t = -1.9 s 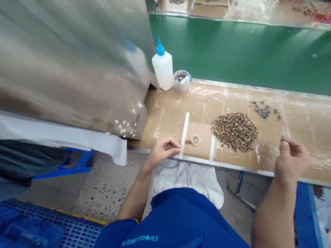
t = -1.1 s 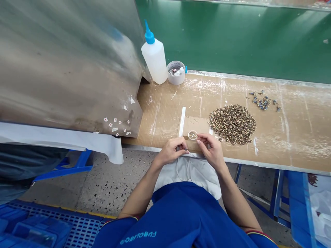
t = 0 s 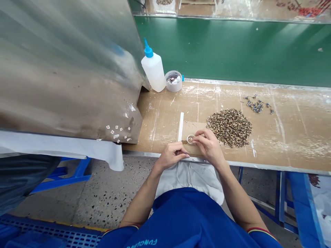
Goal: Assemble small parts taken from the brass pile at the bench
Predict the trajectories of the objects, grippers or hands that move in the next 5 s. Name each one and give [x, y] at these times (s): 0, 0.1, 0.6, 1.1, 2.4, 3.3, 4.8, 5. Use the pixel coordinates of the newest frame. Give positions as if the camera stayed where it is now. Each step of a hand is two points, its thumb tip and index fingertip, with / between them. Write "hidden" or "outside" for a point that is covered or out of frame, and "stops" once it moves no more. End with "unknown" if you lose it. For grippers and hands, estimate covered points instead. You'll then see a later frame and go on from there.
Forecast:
thin wooden toothpick: [192, 139] [191, 139] [195, 138] [196, 147] [194, 147] [193, 138] [195, 148] [195, 148]
right hand: [193, 138]/[189, 142] [193, 138]/[188, 141] [199, 137]/[196, 139] [203, 144]/[199, 144] [198, 146]/[194, 148] [195, 137]/[192, 139] [200, 145]/[197, 146] [200, 146]/[196, 146]

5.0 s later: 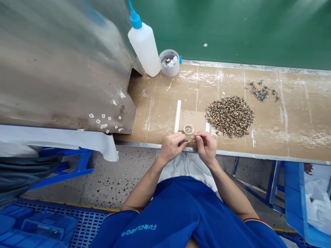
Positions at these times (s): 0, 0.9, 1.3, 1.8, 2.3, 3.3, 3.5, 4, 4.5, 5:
thin wooden toothpick: [192, 139] [191, 139] [190, 139] [190, 138] [191, 138] [191, 129] stops
right hand: [197, 136]/[193, 137] [195, 137]/[191, 139] [195, 137]/[191, 139] [195, 136]/[191, 138] [195, 136]/[191, 138] [196, 132]/[191, 131] [196, 132]/[195, 127] [190, 142]/[189, 144] [222, 136]/[220, 136] [217, 135]/[212, 135]

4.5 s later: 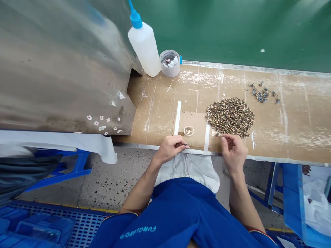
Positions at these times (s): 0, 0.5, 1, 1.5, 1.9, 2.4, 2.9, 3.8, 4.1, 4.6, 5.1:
small blue-gray part: [187, 145] [187, 148] [187, 146] [186, 144] [184, 144] [183, 145] [178, 143] [173, 142] hidden hidden hidden
small brass part: hidden [214, 135] [212, 136] [195, 142] [193, 142] [189, 141] [181, 142] [174, 141] hidden hidden hidden
left hand: [191, 146]/[185, 149] [190, 147]/[186, 149] [190, 146]/[189, 147] [187, 142]/[188, 145] [186, 143]/[186, 149] [185, 144]/[180, 151] [178, 144]/[171, 153] [173, 140]/[169, 149] stops
right hand: [222, 138]/[220, 138] [217, 137]/[212, 137] [214, 138]/[210, 138] [196, 142]/[193, 140] [194, 142]/[192, 141] [191, 142]/[188, 140] [183, 143]/[180, 143] [178, 142]/[174, 145] [176, 144]/[173, 151] [175, 145]/[172, 152] [178, 144]/[173, 148]

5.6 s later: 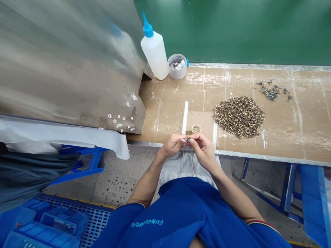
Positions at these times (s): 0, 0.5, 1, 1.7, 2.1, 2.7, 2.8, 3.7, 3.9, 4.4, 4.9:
small blue-gray part: [186, 140] [185, 141] [188, 141] [190, 142] [191, 143] [193, 145] stops
small brass part: [188, 138] [192, 140] [190, 139] [192, 140] [193, 141] [195, 143] stops
left hand: [184, 140]/[181, 148] [183, 139]/[181, 148] [188, 142]/[186, 148] [191, 144]/[185, 150] [192, 144]/[185, 150] [194, 145]/[189, 150] [194, 145]/[188, 151] [195, 144]/[189, 149] [195, 146]/[189, 150] [195, 144]/[193, 146] [194, 143]/[190, 150]
right hand: [189, 139]/[188, 142] [193, 140]/[192, 141] [191, 139]/[190, 140] [191, 141]/[191, 144] [193, 142]/[192, 146] [196, 144]/[196, 147] [195, 144]/[196, 147] [196, 144]/[199, 148] [198, 144]/[197, 145] [199, 142]/[198, 143] [196, 144]/[198, 148]

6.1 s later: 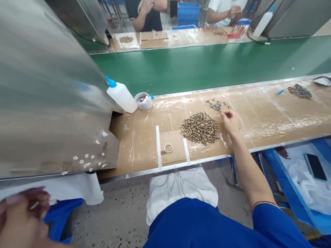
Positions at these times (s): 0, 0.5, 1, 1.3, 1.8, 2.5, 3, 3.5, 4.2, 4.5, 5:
thin wooden toothpick: [169, 148] [169, 148] [169, 148] [169, 148] [169, 148] [169, 149] [167, 148] [168, 149] [176, 153] stops
small blue-gray part: hidden hidden hidden hidden [168, 164] [170, 162] [171, 161] [170, 160] [173, 160] stops
right hand: [220, 113]/[220, 115] [226, 124]/[224, 124] [225, 126]/[224, 127] [226, 127]/[227, 127] [219, 135]/[221, 135] [171, 148]/[172, 150] [167, 148]/[169, 152] [168, 149]/[170, 153] [180, 145]/[182, 148] [178, 147]/[179, 150] [178, 149]/[179, 151]

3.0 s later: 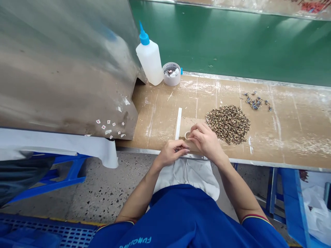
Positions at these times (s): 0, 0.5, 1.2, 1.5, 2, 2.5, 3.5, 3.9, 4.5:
thin wooden toothpick: [189, 136] [189, 136] [198, 144] [196, 144] [196, 144] [195, 145] [194, 145] [194, 145] [198, 139]
right hand: [188, 135]/[188, 140] [189, 136]/[189, 141] [206, 137]/[204, 140] [202, 138]/[200, 140] [201, 139]/[200, 141] [199, 141]/[197, 142] [198, 141]/[197, 143] [198, 142]/[197, 143] [205, 136]/[202, 138]

